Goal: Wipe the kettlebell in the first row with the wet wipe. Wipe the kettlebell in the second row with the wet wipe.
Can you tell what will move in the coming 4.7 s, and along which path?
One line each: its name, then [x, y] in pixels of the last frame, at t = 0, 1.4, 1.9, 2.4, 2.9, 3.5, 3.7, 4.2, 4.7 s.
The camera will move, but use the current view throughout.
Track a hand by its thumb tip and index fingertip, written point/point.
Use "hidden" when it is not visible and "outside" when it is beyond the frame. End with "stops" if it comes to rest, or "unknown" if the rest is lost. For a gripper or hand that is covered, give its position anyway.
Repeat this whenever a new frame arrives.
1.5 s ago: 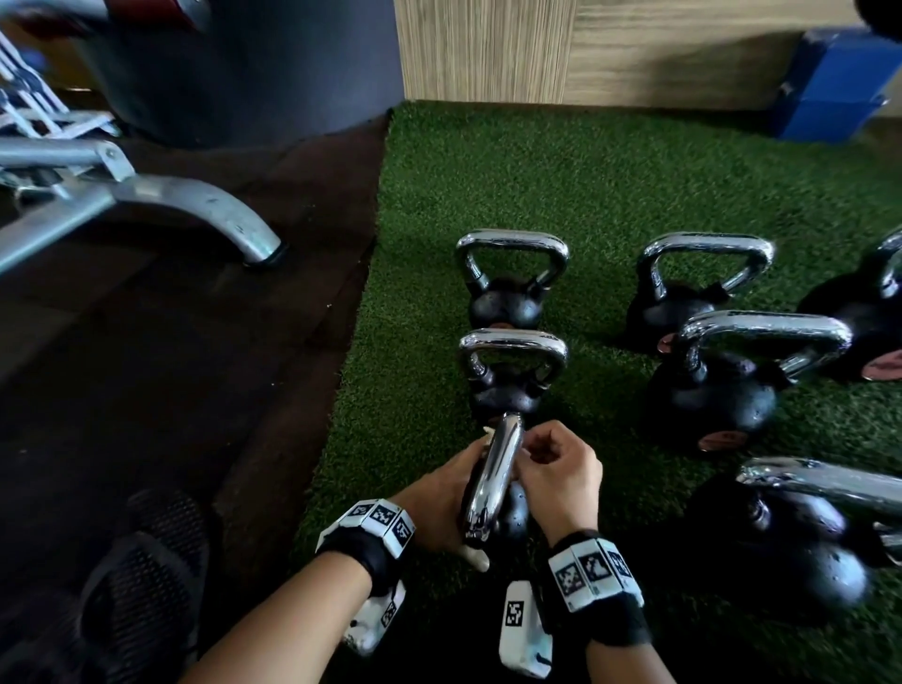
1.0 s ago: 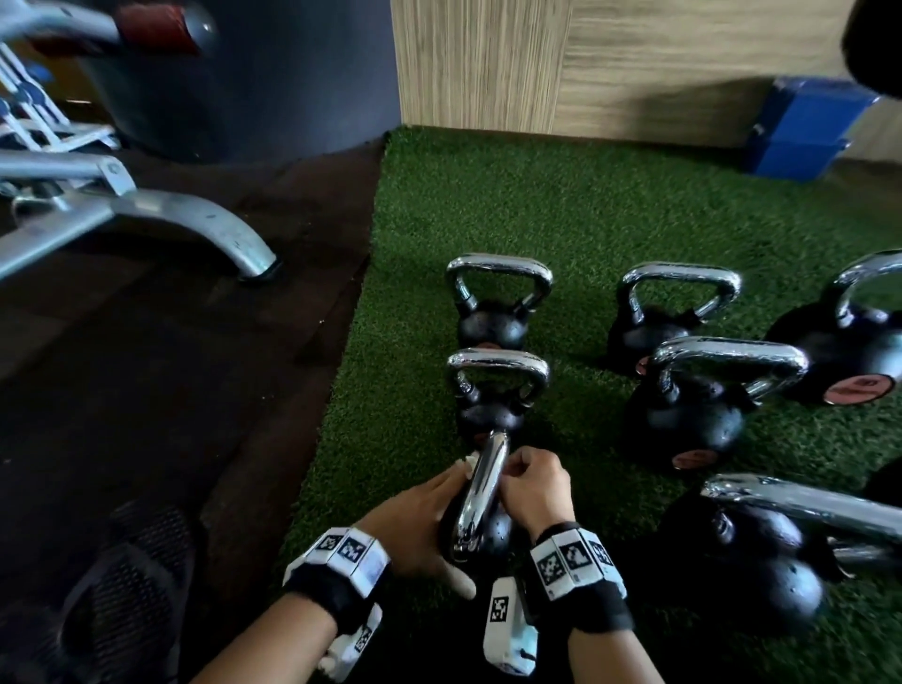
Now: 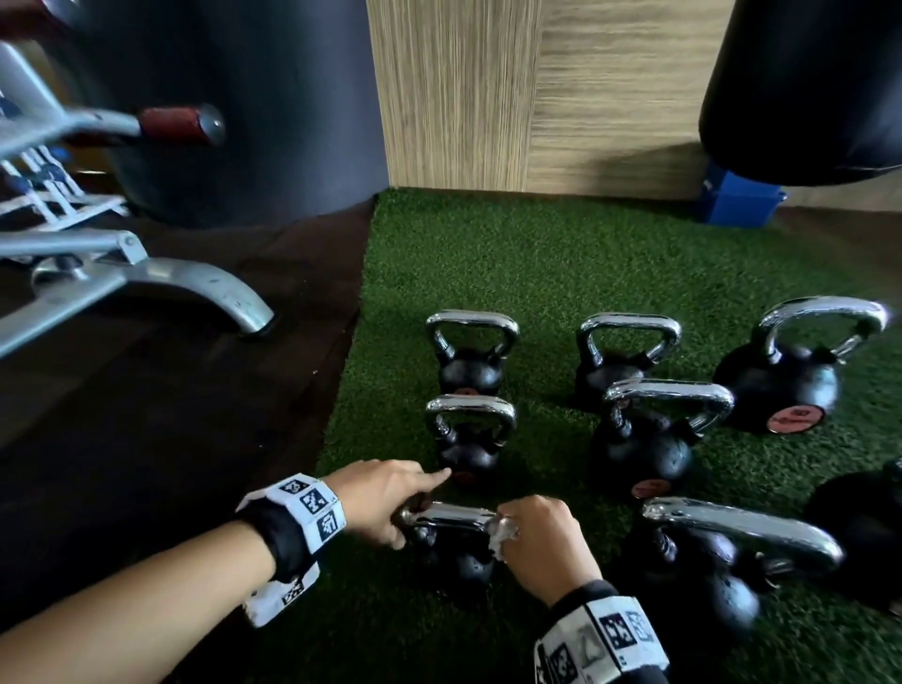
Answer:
white wet wipe: [500, 533] [497, 400] [495, 387] [477, 395] [477, 402] [520, 417] [524, 424] [537, 432] [449, 360]
small black kettlebell with chrome handle: [454, 546] [453, 507] stops
left hand: [401, 538]/[450, 469] [380, 357]/[385, 340] [453, 465]/[452, 432] [473, 455]/[472, 435] [472, 454]/[471, 438] [474, 452]/[475, 433] [474, 451]/[475, 432] [427, 460]/[446, 409] [428, 353]/[449, 343]
right hand: [509, 533]/[497, 519] [496, 408]/[487, 395] [495, 388]/[494, 382] [479, 391]/[473, 388] [488, 403]/[472, 396] [524, 415]/[512, 410] [525, 423]/[511, 420] [544, 437]/[538, 426] [451, 368]/[482, 348]

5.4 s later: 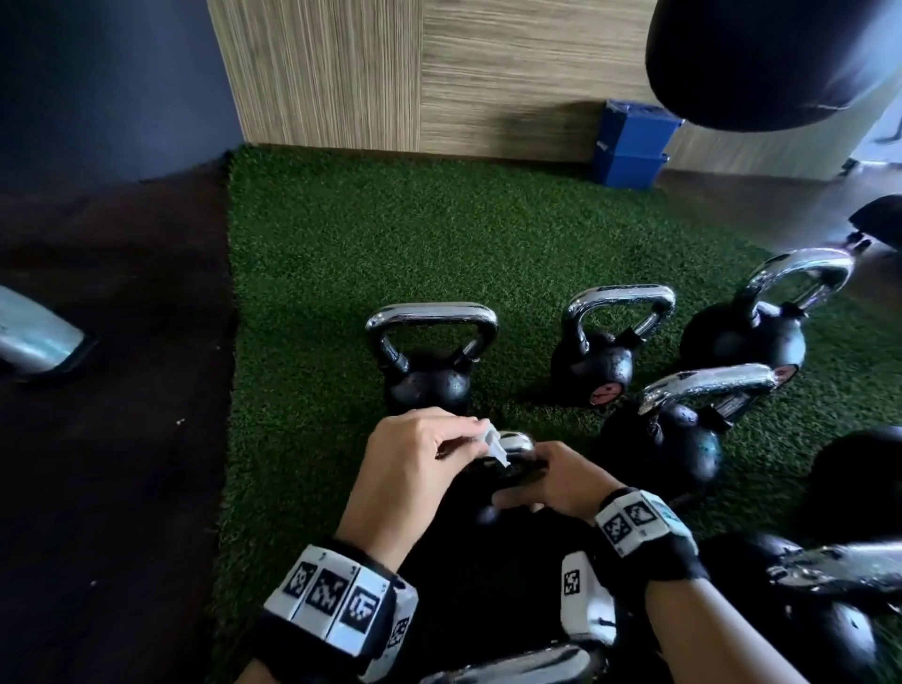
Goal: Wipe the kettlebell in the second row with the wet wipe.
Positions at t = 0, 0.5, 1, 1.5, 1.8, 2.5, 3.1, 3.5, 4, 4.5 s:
white wet wipe: [493, 443] [432, 452] [409, 474] [412, 493] [436, 439] [463, 426] [479, 474] [490, 526] [466, 498] [473, 393]
left hand: [487, 448]/[486, 424] [426, 469]/[422, 444] [405, 494]/[401, 469] [421, 503]/[409, 487] [439, 445]/[433, 435] [465, 425]/[464, 409] [479, 474]/[479, 453] [489, 535]/[483, 515] [465, 504]/[465, 482] [456, 396]/[460, 407]
right hand: [492, 508]/[495, 483] [489, 496]/[502, 480] [492, 493]/[501, 479] [491, 504]/[510, 485] [520, 540]/[518, 527] [481, 498]/[481, 492] [482, 496]/[478, 488] [483, 499]/[482, 496] [508, 473]/[495, 464] [474, 414]/[472, 372]

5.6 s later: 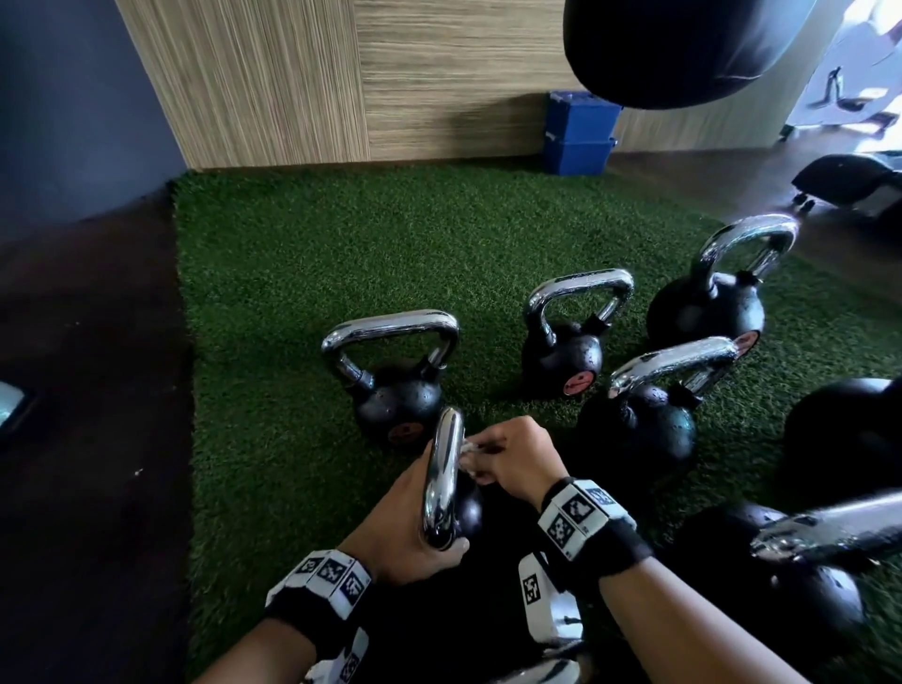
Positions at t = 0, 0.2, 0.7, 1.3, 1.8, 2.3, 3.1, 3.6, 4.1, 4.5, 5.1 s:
white wet wipe: [471, 454] [466, 418] [438, 417] [423, 454] [436, 501] [452, 522] [440, 490] [469, 446] [472, 429] [481, 425] [482, 476]
small black kettlebell with chrome handle: [450, 491] [447, 486] [439, 483] [435, 477] [430, 476] [440, 491] [446, 493] stops
left hand: [467, 540]/[455, 430] [459, 536]/[455, 437] [464, 533]/[447, 443] [461, 525]/[454, 445] [453, 528]/[447, 486] [461, 547]/[460, 445] [458, 551]/[463, 449] [458, 551]/[463, 429] [460, 554]/[454, 434] [463, 549]/[457, 431] [474, 548]/[432, 435]
right hand: [463, 466]/[466, 453] [459, 429]/[463, 413] [460, 431]/[437, 412] [431, 464]/[428, 443] [441, 514]/[440, 498] [457, 508]/[438, 504] [448, 494]/[429, 490] [461, 471]/[474, 451] [460, 454]/[475, 423] [469, 436]/[479, 418] [475, 452]/[438, 411]

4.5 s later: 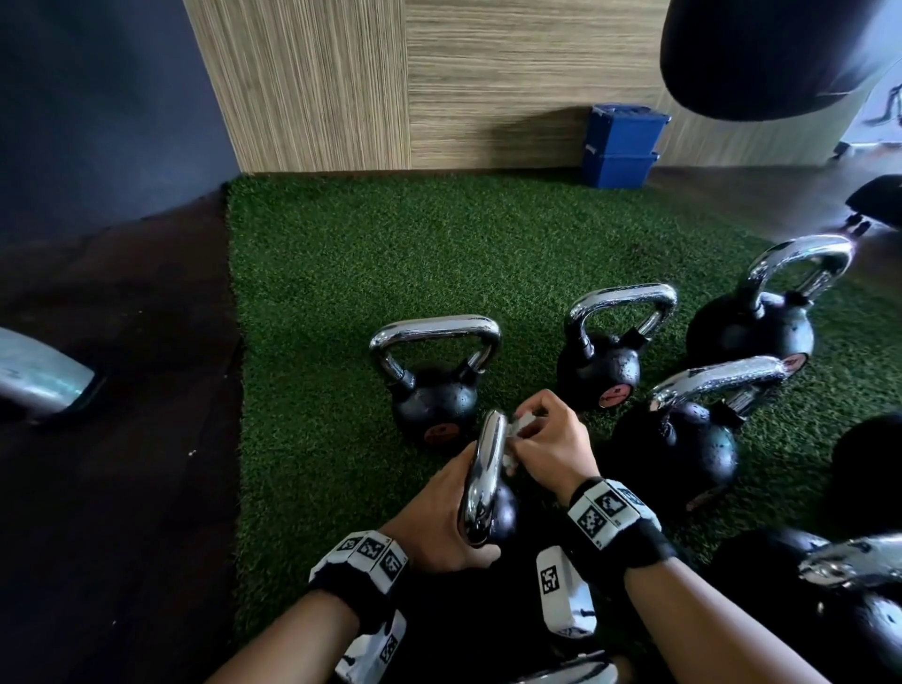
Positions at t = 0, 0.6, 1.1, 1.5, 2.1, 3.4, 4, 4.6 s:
white wet wipe: [519, 430] [519, 480] [551, 482] [550, 403] [454, 310] [488, 322] [494, 375] [436, 338]
small black kettlebell with chrome handle: [435, 381] [435, 381] [435, 381] [435, 381] [423, 366] [436, 381] [436, 380] [422, 332]
left hand: [497, 550]/[495, 434] [511, 549]/[473, 436] [458, 535]/[435, 516] [393, 504]/[415, 463] [438, 412]/[426, 384] [440, 414]/[421, 389] [440, 410]/[422, 386] [408, 337]/[432, 335]
right hand: [507, 440]/[517, 423] [513, 456]/[479, 413] [542, 474]/[564, 487] [547, 415]/[530, 405] [458, 302]/[442, 289] [500, 314]/[488, 315] [495, 368]/[496, 367] [442, 338]/[445, 325]

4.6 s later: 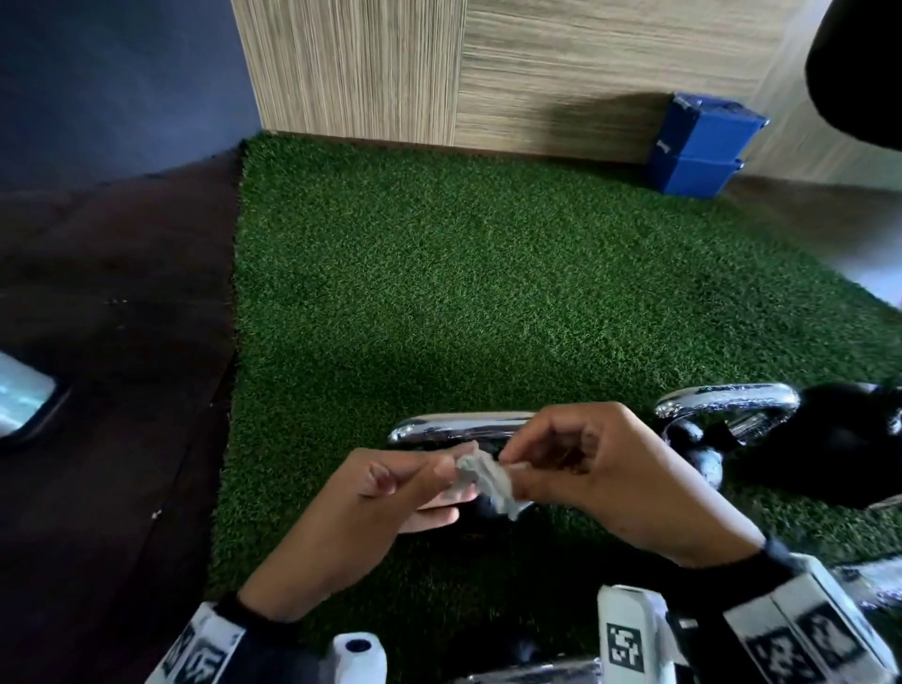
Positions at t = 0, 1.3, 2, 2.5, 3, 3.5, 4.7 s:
white wet wipe: [489, 479] [409, 426] [401, 477] [422, 433] [470, 408] [472, 392] [464, 528]
left hand: [448, 470]/[480, 459] [404, 440]/[405, 404] [394, 481]/[400, 468] [421, 430]/[424, 417] [472, 411]/[468, 397] [476, 383]/[476, 372] [467, 538]/[472, 502]
right hand: [500, 491]/[504, 465] [501, 481]/[518, 465] [502, 477]/[510, 457] [533, 534]/[535, 512] [481, 477]/[486, 448] [480, 481]/[481, 471] [480, 483]/[477, 467]

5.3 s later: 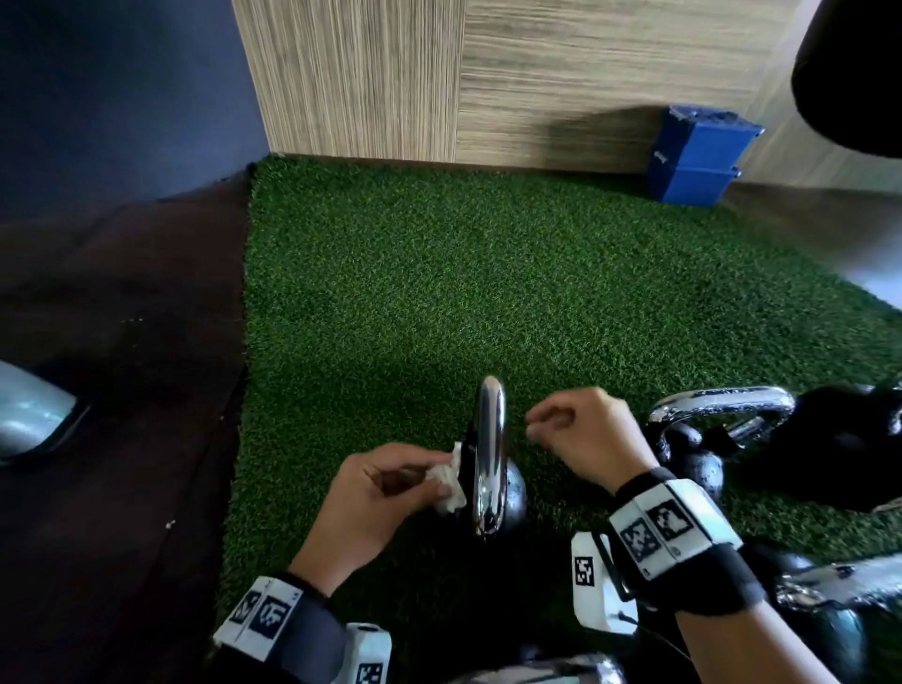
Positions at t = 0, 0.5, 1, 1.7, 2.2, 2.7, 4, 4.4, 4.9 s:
white wet wipe: [448, 481] [465, 420] [537, 413] [502, 411] [500, 386] [487, 420] [473, 497] [476, 494] [455, 434]
small black kettlebell with chrome handle: [486, 470] [486, 470] [486, 470] [486, 469] [482, 464] [480, 450] [474, 452] [477, 462] [480, 464]
left hand: [446, 491]/[452, 461] [460, 450]/[442, 417] [462, 553]/[457, 412] [500, 535]/[473, 429] [491, 539]/[473, 425] [488, 520]/[496, 434] [484, 531]/[505, 436] [479, 539]/[483, 446] [481, 541]/[488, 441]
right hand: [522, 429]/[522, 416] [474, 439]/[471, 399] [539, 407]/[542, 400] [496, 403]/[496, 392] [501, 394]/[497, 373] [485, 429]/[483, 406] [484, 491]/[459, 481] [474, 494]/[457, 483] [480, 465]/[463, 433]

